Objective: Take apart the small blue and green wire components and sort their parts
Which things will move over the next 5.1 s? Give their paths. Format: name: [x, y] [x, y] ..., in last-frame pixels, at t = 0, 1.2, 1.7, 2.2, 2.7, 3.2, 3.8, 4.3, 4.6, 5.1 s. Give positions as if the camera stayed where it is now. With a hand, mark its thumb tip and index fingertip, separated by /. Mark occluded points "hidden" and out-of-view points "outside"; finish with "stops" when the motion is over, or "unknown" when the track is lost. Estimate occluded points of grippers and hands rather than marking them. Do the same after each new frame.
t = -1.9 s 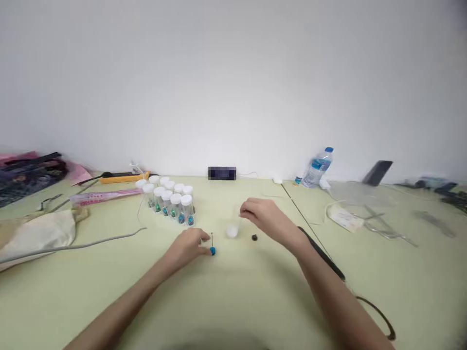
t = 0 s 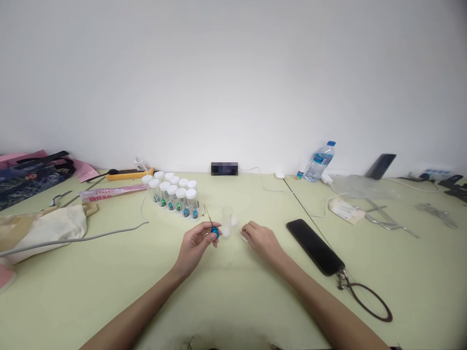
clear plastic tube: [226, 222] [226, 222] [226, 222] [230, 216] [256, 207] stops
white tube cap: [234, 221] [234, 221] [234, 221] [234, 221] [234, 221] [231, 221] [233, 221] [235, 221] [240, 231] [240, 231]
left hand: [216, 233]/[220, 227] [222, 241]/[212, 236] [217, 234]/[211, 233] [212, 236]/[213, 232] [212, 235]/[212, 231] [212, 248]/[214, 261] [225, 238]/[235, 240] [231, 250]/[236, 250] [229, 244]/[230, 256] [247, 245]/[244, 243]
right hand: [245, 231]/[246, 237] [250, 238]/[245, 239] [243, 236]/[244, 238] [229, 226]/[230, 219] [262, 212]/[265, 201] [234, 227]/[230, 221] [239, 239]/[229, 235] [240, 227]/[236, 220] [248, 239]/[245, 244] [253, 239]/[251, 243]

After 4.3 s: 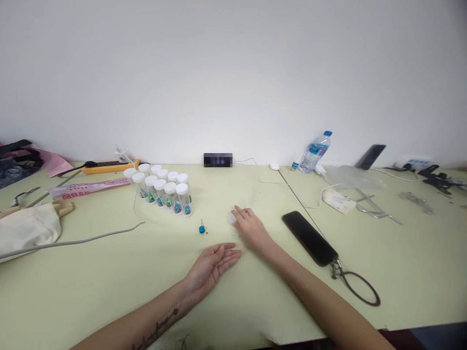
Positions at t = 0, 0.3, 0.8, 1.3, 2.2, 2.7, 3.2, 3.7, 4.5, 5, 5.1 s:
blue component with thin wire: [202, 229] [202, 229] [202, 229] [202, 229] [202, 229] [202, 229] [202, 229] [202, 229] [222, 227] stops
white tube cap: [231, 218] [237, 227] stops
small metal hex key: hidden hidden [243, 240] [240, 239] [238, 239] [239, 239] [241, 237] [237, 238] [234, 233] stops
left hand: [227, 247]/[233, 247] [225, 242]/[226, 254] [244, 242]/[241, 240] [235, 233]/[233, 238] [237, 237]/[237, 237] [239, 239]/[239, 238] [230, 269]/[233, 270] [203, 237]/[206, 221] [229, 231]/[229, 228] [229, 227]/[225, 223] [230, 229]/[225, 224]
right hand: [236, 222]/[232, 215] [244, 234]/[241, 239] [250, 235]/[247, 238] [247, 241]/[245, 245] [241, 239]/[241, 246] [240, 241]/[239, 242] [242, 239]/[243, 242] [237, 241]/[240, 245] [239, 235]/[239, 239] stops

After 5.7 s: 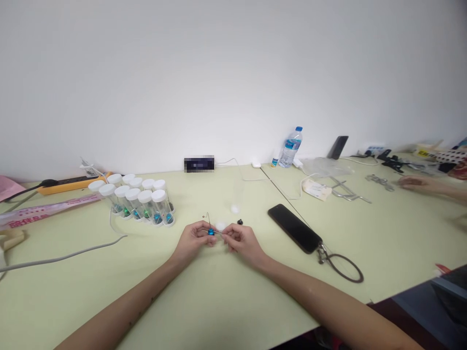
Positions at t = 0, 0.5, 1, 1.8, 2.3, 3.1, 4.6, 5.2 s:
blue component with thin wire: [211, 232] [212, 234] [215, 235] [215, 245] [213, 243] [210, 240] [208, 241] [201, 241]
small metal hex key: [220, 233] [220, 235] [223, 237] [222, 243] [222, 241] [219, 236] [219, 237] [211, 238]
left hand: [218, 238]/[217, 232] [219, 240]/[216, 234] [219, 238]/[222, 235] [220, 239]/[220, 247] [219, 240]/[220, 246] [216, 231]/[217, 239] [214, 233]/[216, 239] [204, 234]/[205, 243]
right hand: [222, 235]/[222, 238] [225, 237]/[222, 240] [230, 239]/[223, 242] [230, 244]/[227, 251] [222, 239]/[224, 247] [226, 235]/[223, 236] [226, 236]/[222, 239] [218, 248]/[211, 243]

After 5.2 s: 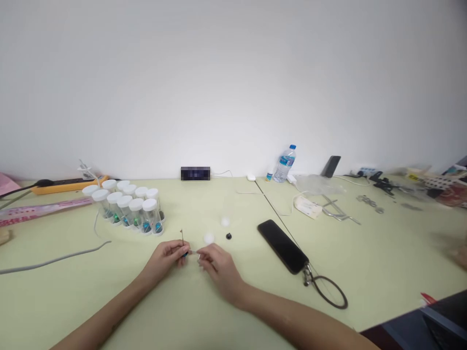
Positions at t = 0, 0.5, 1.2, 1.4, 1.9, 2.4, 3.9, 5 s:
small metal hex key: [195, 253] [190, 247] [186, 242] [188, 242] [188, 242] [188, 244] [191, 251] [191, 245]
left hand: [189, 248]/[189, 257] [187, 244]/[185, 256] [190, 247]/[189, 258] [190, 249]/[189, 260] [190, 245]/[189, 257] [190, 247]/[189, 259] [190, 256]/[192, 257] [191, 258]/[194, 252]
right hand: [200, 263]/[194, 258] [198, 256]/[192, 256] [200, 257]/[190, 254] [203, 260]/[192, 256] [198, 259]/[192, 254] [201, 254]/[195, 254] [203, 253]/[202, 263] [204, 244]/[196, 245]

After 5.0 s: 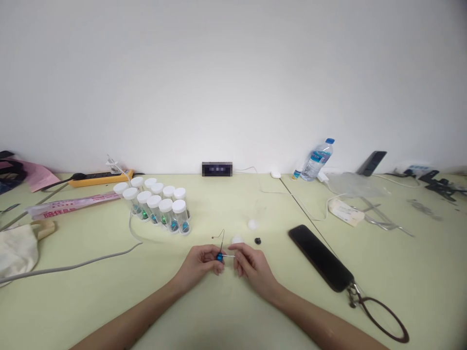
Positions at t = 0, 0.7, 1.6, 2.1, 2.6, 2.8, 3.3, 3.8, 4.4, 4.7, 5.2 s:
blue component with thin wire: [220, 258] [213, 244] [214, 249] [209, 247] [216, 253] [214, 249] [213, 245] [215, 249] [215, 253] [215, 250] [218, 256]
small black round part: [258, 240] [258, 240] [257, 241] [256, 241] [232, 267] [235, 261] [226, 251] [231, 250] [230, 257] stops
left hand: [224, 265]/[226, 258] [216, 242]/[218, 240] [216, 251]/[215, 245] [213, 254]/[211, 246] [219, 259]/[219, 255] [219, 254]/[216, 246] [218, 249]/[218, 244] [220, 255]/[219, 247] [221, 257]/[219, 250] [219, 255]/[218, 245] [225, 262]/[224, 253]
right hand: [237, 251]/[228, 250] [238, 257]/[229, 256] [251, 240]/[249, 236] [261, 240]/[260, 242] [236, 271]/[230, 272] [238, 264]/[230, 265] [229, 254]/[222, 255] [230, 257]/[227, 252] [228, 262]/[228, 259] [231, 260]/[226, 255] [228, 265]/[231, 260]

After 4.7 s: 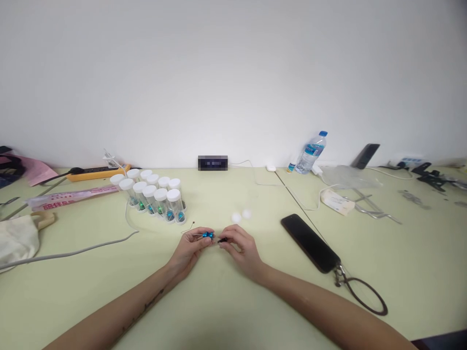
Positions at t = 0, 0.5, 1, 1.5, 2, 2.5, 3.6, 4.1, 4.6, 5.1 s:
left hand: [212, 239]/[212, 231] [217, 245]/[217, 238] [217, 242]/[217, 240] [217, 243]/[218, 240] [216, 243]/[217, 239] [215, 242]/[215, 237] [217, 245]/[217, 239] [218, 248]/[218, 241] [218, 247]/[217, 240] [216, 244]/[215, 238]

